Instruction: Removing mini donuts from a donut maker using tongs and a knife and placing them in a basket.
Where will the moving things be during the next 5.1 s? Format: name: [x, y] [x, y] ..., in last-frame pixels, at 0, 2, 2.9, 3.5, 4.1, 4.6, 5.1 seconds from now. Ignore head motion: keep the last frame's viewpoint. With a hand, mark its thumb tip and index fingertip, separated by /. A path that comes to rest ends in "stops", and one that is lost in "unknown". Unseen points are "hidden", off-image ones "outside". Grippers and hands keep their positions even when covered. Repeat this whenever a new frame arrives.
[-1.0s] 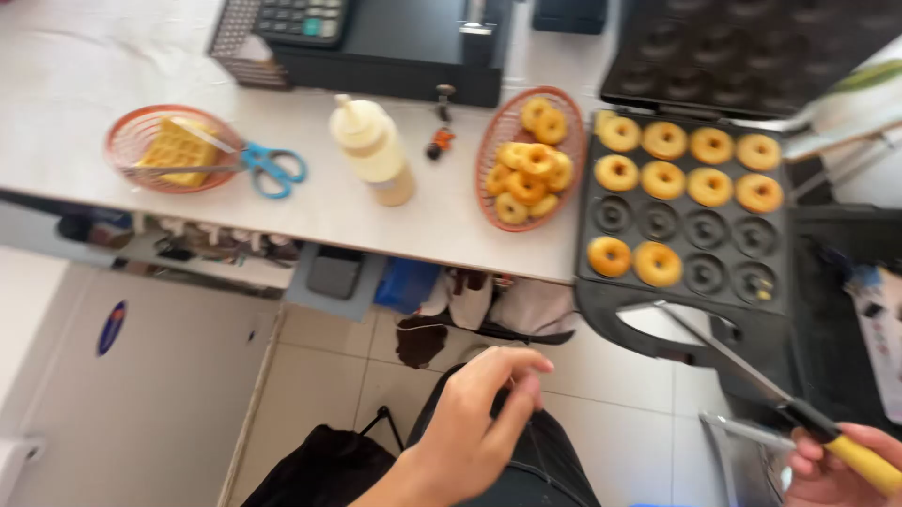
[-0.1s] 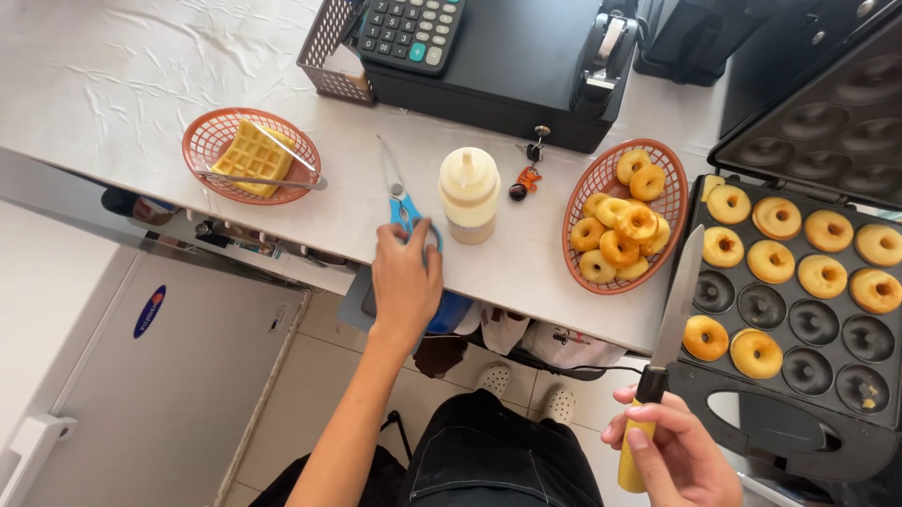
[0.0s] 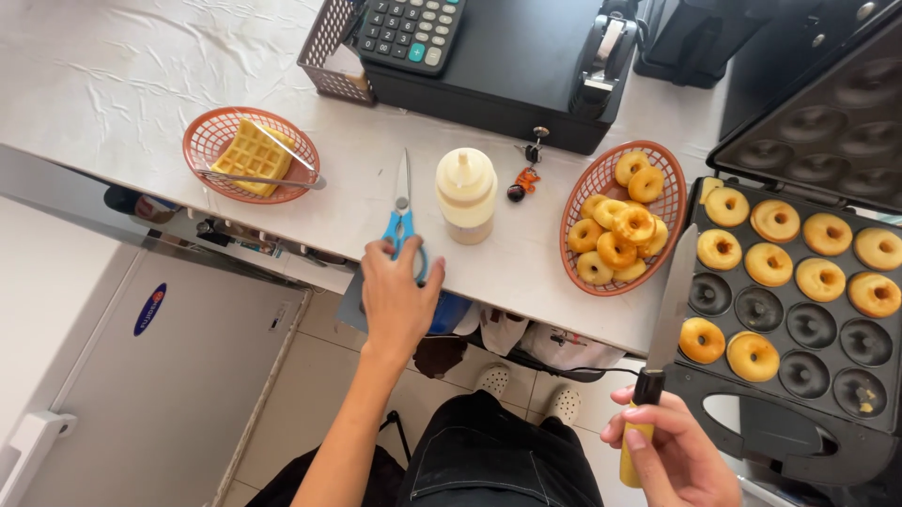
slotted metal tongs: [269, 166] [215, 274] [797, 352] [737, 318] [747, 318] [810, 326] [835, 313]
yellow-handled knife: [651, 376] [835, 427] outside outside outside outside [899, 356]
left hand: [433, 262]/[421, 236] [160, 335]/[173, 322] [730, 453]/[690, 307] [698, 371]/[665, 330] [694, 354]/[678, 351] [747, 370]/[714, 320] [754, 353]/[732, 319]
right hand: [633, 431]/[627, 414] [814, 471]/[829, 469] outside outside outside outside outside

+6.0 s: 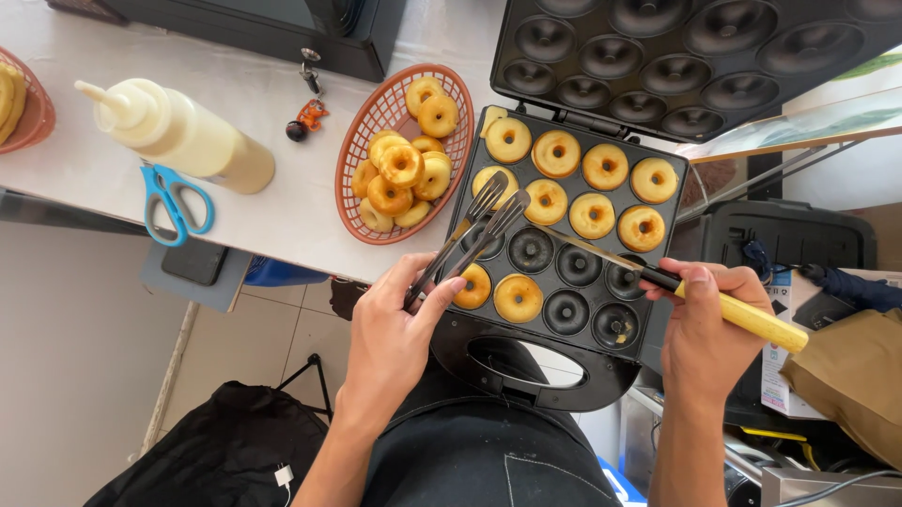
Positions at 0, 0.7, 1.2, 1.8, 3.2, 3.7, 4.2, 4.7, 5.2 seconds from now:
slotted metal tongs: [468, 244] [467, 247] [478, 249] [492, 256] [498, 248] [498, 247] [503, 245] [502, 244] [522, 217]
yellow-handled knife: [662, 280] [654, 278] [654, 279] [655, 283] [664, 277] [653, 274] [666, 279] [645, 277] [636, 289]
left hand: [459, 282]/[439, 264] [463, 281]/[439, 272] [464, 287]/[462, 296] [476, 283]/[472, 313] [481, 274]/[479, 296] [480, 273]/[477, 293] [485, 271]/[482, 304] [486, 271]/[482, 300] [499, 253]/[497, 263]
right hand: [702, 267]/[689, 285] [691, 266]/[683, 282] [692, 269]/[684, 294] [695, 274]/[686, 294] [700, 261]/[690, 285] [684, 258]/[680, 275] [708, 267]/[698, 291] [669, 268]/[663, 273] [655, 289]/[661, 288]

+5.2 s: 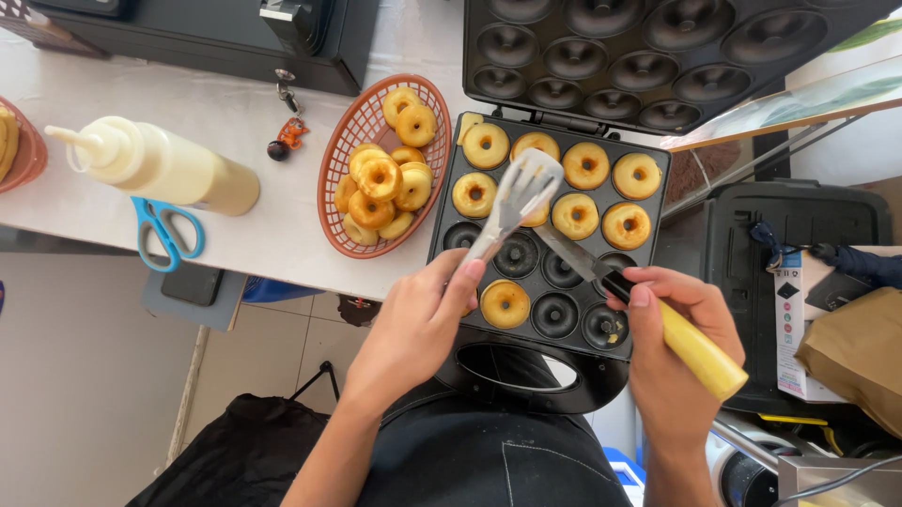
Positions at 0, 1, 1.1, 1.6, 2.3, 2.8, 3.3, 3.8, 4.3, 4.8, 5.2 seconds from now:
slotted metal tongs: [498, 223] [498, 221] [496, 221] [490, 220] [473, 217] [477, 216] [476, 214] [468, 216] [471, 221] [486, 251] [490, 242]
yellow-handled knife: [620, 289] [620, 296] [623, 301] [641, 284] [635, 263] [636, 267] [639, 247] [648, 240] [657, 266] [657, 255] [658, 267]
left hand: [474, 261]/[477, 270] [479, 255]/[475, 268] [476, 254]/[471, 270] [472, 255]/[467, 260] [453, 254]/[449, 246] [458, 252]/[453, 247] [455, 255]/[453, 250] [449, 257]/[447, 250] [453, 257]/[450, 251] [466, 281]/[455, 313] [466, 273]/[462, 306]
right hand: [640, 287]/[646, 286] [638, 306]/[644, 304] [647, 304]/[650, 303] [641, 304]/[667, 289] [654, 262]/[663, 274] [656, 264]/[666, 278] [648, 249]/[666, 243] [666, 236]/[676, 236] [685, 252]/[684, 254] [684, 242]/[692, 256] [687, 252]/[688, 263]

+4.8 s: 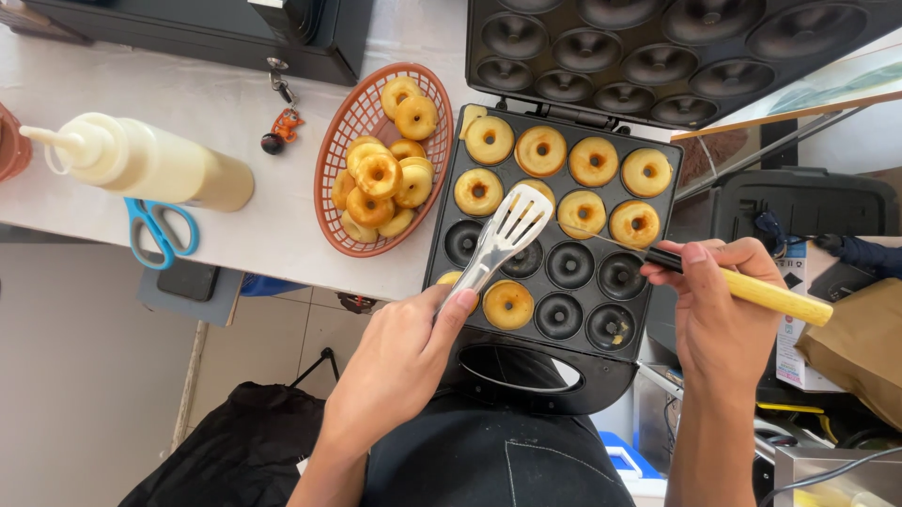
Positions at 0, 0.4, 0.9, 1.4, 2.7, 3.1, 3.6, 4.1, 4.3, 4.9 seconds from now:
slotted metal tongs: [488, 256] [492, 247] [501, 244] [505, 228] [492, 228] [487, 235] [503, 218] [500, 215] [496, 215] [492, 223]
yellow-handled knife: [667, 259] [668, 273] [647, 268] [644, 265] [697, 243] [664, 261] [625, 285] [628, 278] stops
left hand: [467, 290]/[455, 320] [467, 281]/[462, 312] [469, 285]/[466, 302] [484, 264]/[473, 266] [472, 260]/[465, 262] [471, 267]/[456, 259] [496, 248]/[476, 235] [490, 250]/[467, 235] [485, 252]/[461, 238] [478, 255]/[455, 238]
right hand: [695, 246]/[703, 261] [698, 258]/[699, 269] [659, 267]/[671, 262] [654, 270]/[672, 265] [714, 264]/[738, 243] [690, 269]/[697, 257] [640, 292]/[657, 295] [634, 286]/[656, 291] [630, 284]/[656, 287] [617, 286]/[655, 286]

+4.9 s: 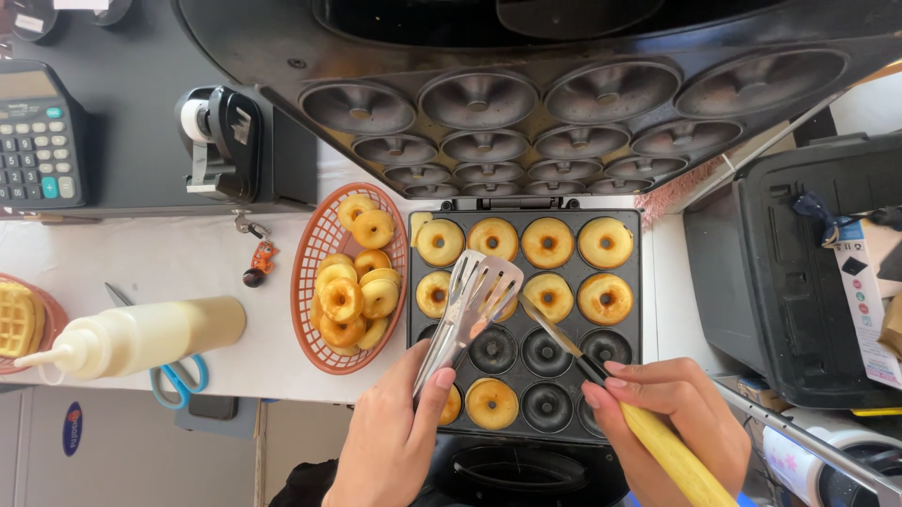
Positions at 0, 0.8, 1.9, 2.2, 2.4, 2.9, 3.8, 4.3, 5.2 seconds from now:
slotted metal tongs: [458, 324] [457, 326] [453, 324] [454, 325] [451, 325] [454, 328] [459, 333] [463, 337] [463, 342]
yellow-handled knife: [593, 372] [576, 378] [603, 288] [634, 291] [626, 294] [612, 299] [610, 306] [602, 310] [609, 295]
left hand: [443, 369]/[427, 342] [442, 375]/[424, 349] [440, 375]/[425, 348] [439, 377]/[426, 350] [437, 375]/[422, 349] [440, 378]/[426, 353] [446, 385]/[429, 356] [448, 386]/[440, 353] [451, 395]/[432, 363]
right hand: [589, 385]/[623, 389] [556, 400]/[599, 393] [609, 278]/[626, 285] [648, 272]/[663, 283] [639, 282]/[654, 289] [620, 297]/[639, 298] [607, 302]/[621, 308] [580, 312]/[616, 310] [584, 282]/[622, 290]

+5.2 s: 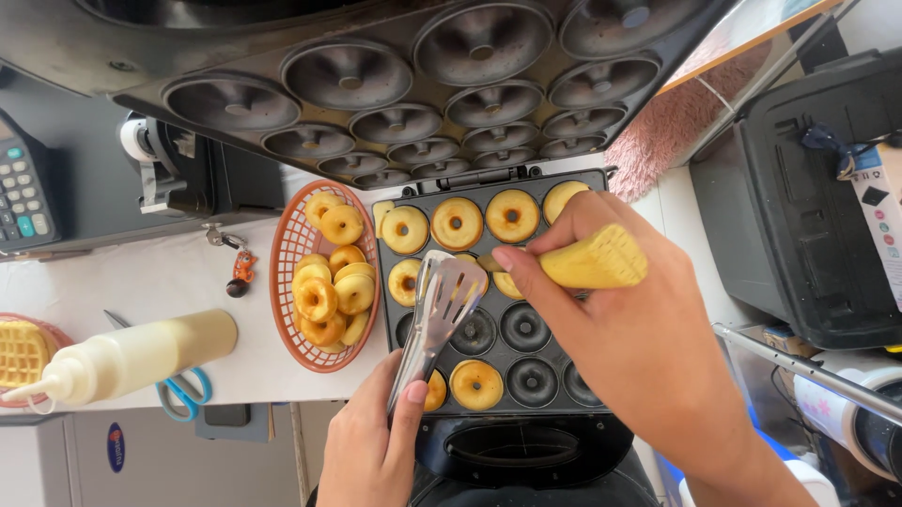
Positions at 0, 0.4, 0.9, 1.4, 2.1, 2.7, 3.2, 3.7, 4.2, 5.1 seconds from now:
slotted metal tongs: [428, 328] [427, 328] [422, 327] [415, 332] [388, 363] [376, 377] [375, 379] [372, 378] stops
yellow-handled knife: [536, 265] [530, 248] [546, 245] [541, 247] [583, 298] [534, 330] [528, 325] [556, 299] [561, 319] [517, 307]
golden mini donut: [464, 277] [464, 277] [462, 278] [465, 273] [471, 312] [426, 312] [428, 308] stops
left hand: [416, 381]/[401, 352] [415, 383]/[402, 352] [409, 382]/[399, 351] [400, 386]/[388, 361] [369, 410]/[387, 393] [353, 420]/[374, 459] [352, 422]/[381, 452] [348, 422]/[377, 452] [348, 411]/[376, 439] [346, 408]/[376, 431]
right hand: [508, 254]/[550, 259] [514, 235]/[549, 231] [525, 228]/[557, 237] [521, 234]/[554, 239] [587, 265]/[618, 287] [541, 307]/[562, 320] [538, 295]/[551, 306] [575, 266]/[588, 280] [569, 289]/[582, 308] [527, 278]/[536, 292]

